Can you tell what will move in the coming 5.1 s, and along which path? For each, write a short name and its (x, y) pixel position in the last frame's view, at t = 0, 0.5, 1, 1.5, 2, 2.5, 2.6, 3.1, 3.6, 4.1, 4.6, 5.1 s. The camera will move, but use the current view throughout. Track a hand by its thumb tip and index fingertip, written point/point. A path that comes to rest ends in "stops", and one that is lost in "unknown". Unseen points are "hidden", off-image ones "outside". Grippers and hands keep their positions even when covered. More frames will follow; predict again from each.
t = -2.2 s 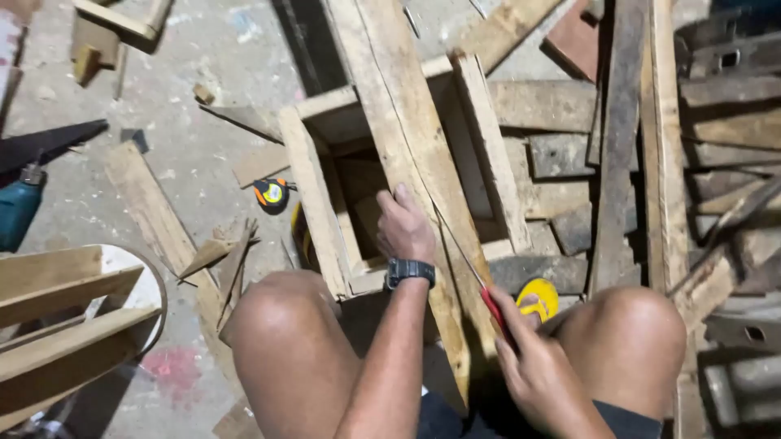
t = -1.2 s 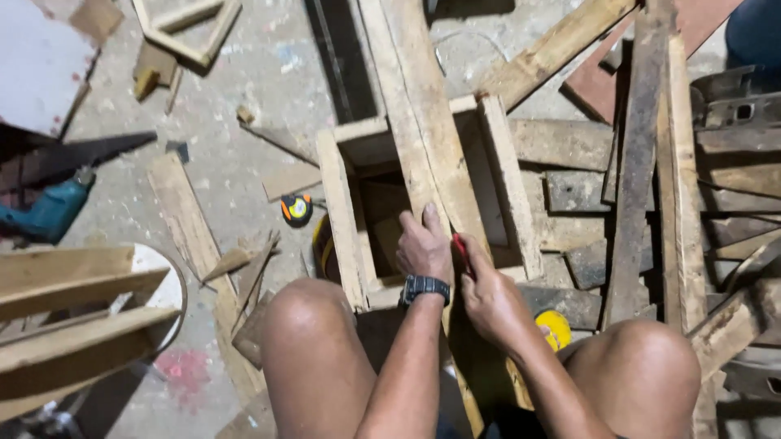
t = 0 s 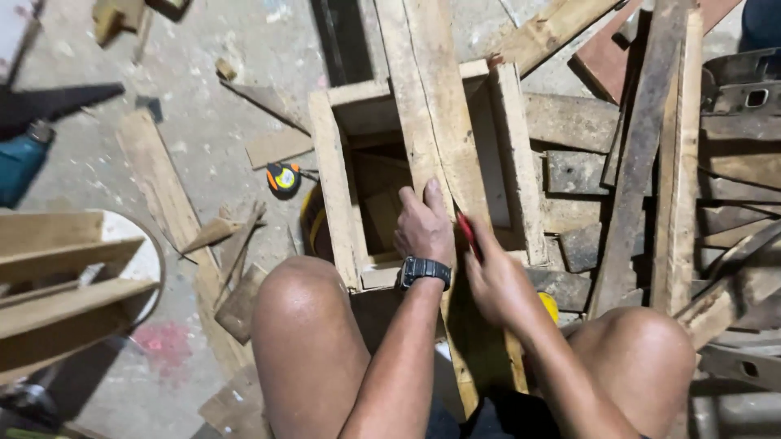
red-handled hand saw: (463, 222) (502, 324) (500, 313) (465, 237) (458, 208) (487, 278) (462, 227) (496, 290) (511, 329) (478, 253) (466, 219) (494, 260)
right hand: (467, 258)/(463, 214) (518, 386)/(515, 327) (515, 373)/(512, 310) (474, 280)/(466, 231) (465, 243)/(459, 206) (499, 323)/(494, 273) (468, 266)/(464, 220) (509, 341)/(505, 285) (528, 392)/(526, 330) (485, 299)/(479, 244) (473, 255)/(467, 209) (499, 293)/(497, 250)

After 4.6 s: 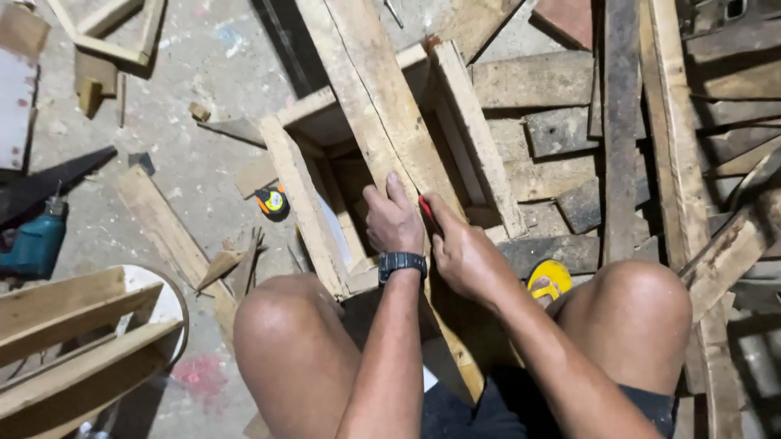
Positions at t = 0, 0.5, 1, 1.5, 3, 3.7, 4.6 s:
red-handled hand saw: (425, 205) (455, 241) (506, 305) (437, 200) (454, 196) (453, 195) (494, 245)
left hand: (392, 175)/(383, 191) (395, 172)/(388, 188) (402, 169)/(396, 186) (417, 168)/(406, 183) (430, 162)/(425, 179) (429, 164)/(425, 186) (431, 161)/(427, 178)
right hand: (436, 239)/(424, 195) (465, 273)/(458, 231) (521, 362)/(511, 297) (452, 239)/(438, 190) (458, 224)/(447, 180) (469, 224)/(452, 187) (506, 292)/(492, 233)

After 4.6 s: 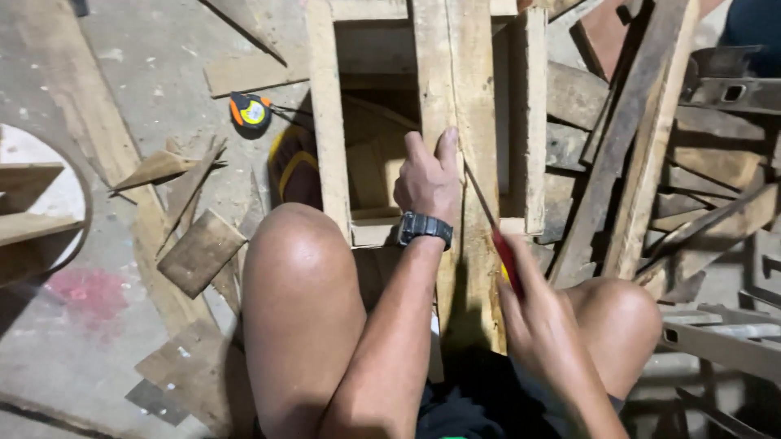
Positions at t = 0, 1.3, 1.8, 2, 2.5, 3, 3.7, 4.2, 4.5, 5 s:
red-handled hand saw: (498, 239) (469, 180) (524, 290) (477, 184) (525, 290) (501, 226) (503, 232) (474, 180) (529, 295) (488, 211)
left hand: (453, 132)/(430, 148) (419, 139)/(433, 145) (435, 135)/(431, 143) stops
right hand: (499, 288)/(496, 226) (477, 219)/(475, 170) (532, 349)/(538, 293) (479, 219)/(476, 174) (532, 349)/(540, 292) (508, 278)/(511, 222) (512, 288)/(514, 229) (479, 218)/(480, 169) (537, 357)/(542, 299) (496, 259)/(492, 205)

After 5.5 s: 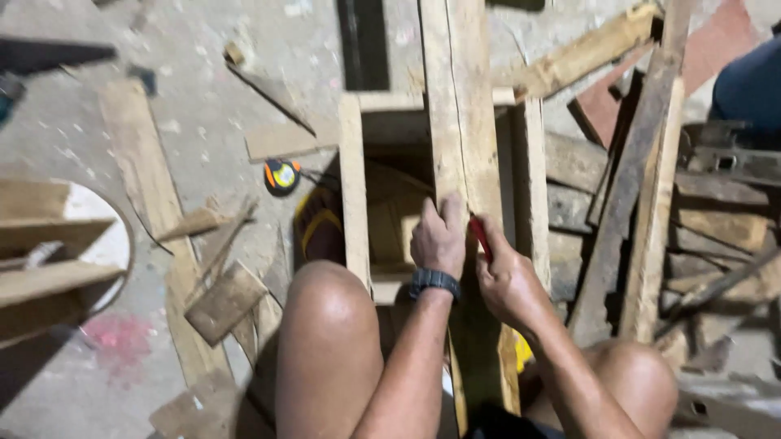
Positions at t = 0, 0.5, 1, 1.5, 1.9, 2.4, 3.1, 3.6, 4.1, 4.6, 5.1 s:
red-handled hand saw: (476, 227) (528, 337) (484, 247) (476, 226) (521, 327) (488, 255) (498, 278) (479, 232) (506, 293) (526, 339) (487, 262)
left hand: (453, 198)/(445, 215) (456, 188)/(443, 208) (460, 188)/(439, 200) (460, 185)/(437, 197) (453, 184)/(441, 205) (456, 188)/(437, 198) (455, 189)/(445, 211) (457, 184)/(435, 194) (455, 187)/(448, 210) (456, 184)/(436, 194) (453, 184)/(432, 194)
right hand: (485, 262)/(482, 219) (541, 399)/(541, 342) (482, 288)/(481, 236) (476, 258)/(472, 211) (532, 386)/(532, 327) (491, 300)/(487, 246) (507, 328)/(506, 272) (479, 266)/(479, 217) (513, 346)/(516, 293) (526, 396)/(527, 329) (487, 308)/(485, 249)

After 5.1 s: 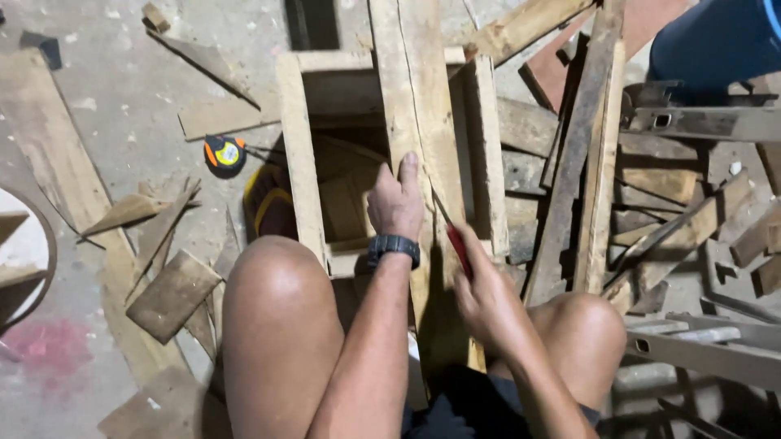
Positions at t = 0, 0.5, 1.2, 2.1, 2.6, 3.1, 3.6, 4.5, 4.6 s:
red-handled hand saw: (453, 233) (434, 201) (432, 203) (454, 243) (420, 207) (440, 216) (424, 217) (413, 228) (420, 252)
left hand: (413, 154)/(395, 167) (411, 154)/(387, 167) (403, 157)/(398, 182) (414, 157)/(391, 168) (397, 173)/(366, 168) (398, 157)/(372, 126) (393, 173)/(371, 136) (387, 172)/(362, 135) (379, 172)/(355, 136)
right hand: (456, 280)/(450, 220) (436, 231)/(433, 182) (439, 238)/(440, 189) (458, 292)/(456, 234) (424, 235)/(420, 193) (450, 251)/(438, 209) (429, 244)/(424, 210) (416, 259)/(408, 221) (424, 299)/(421, 248)

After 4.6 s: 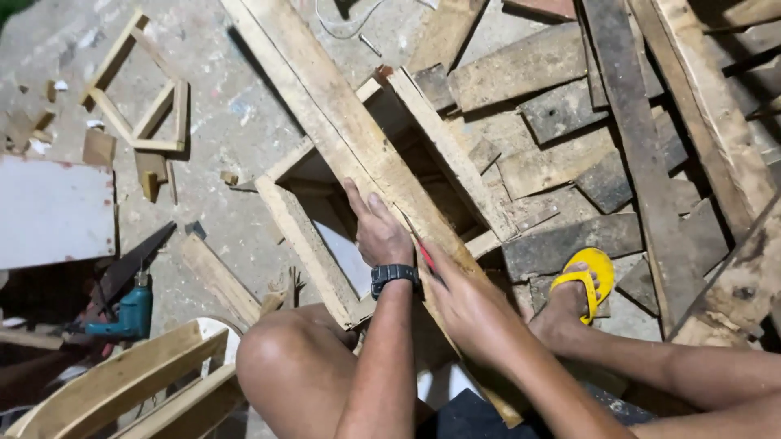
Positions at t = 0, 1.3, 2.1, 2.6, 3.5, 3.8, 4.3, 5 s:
red-handled hand saw: (422, 250) (426, 257) (463, 303) (408, 237) (469, 301) (397, 216) (437, 265) (455, 286)
right hand: (440, 292)/(429, 244) (440, 296)/(431, 246) (492, 362)/(473, 299) (423, 270)/(414, 226) (498, 354)/(478, 299) (406, 243)/(397, 204) (456, 300)/(443, 257) (477, 324)/(462, 275)

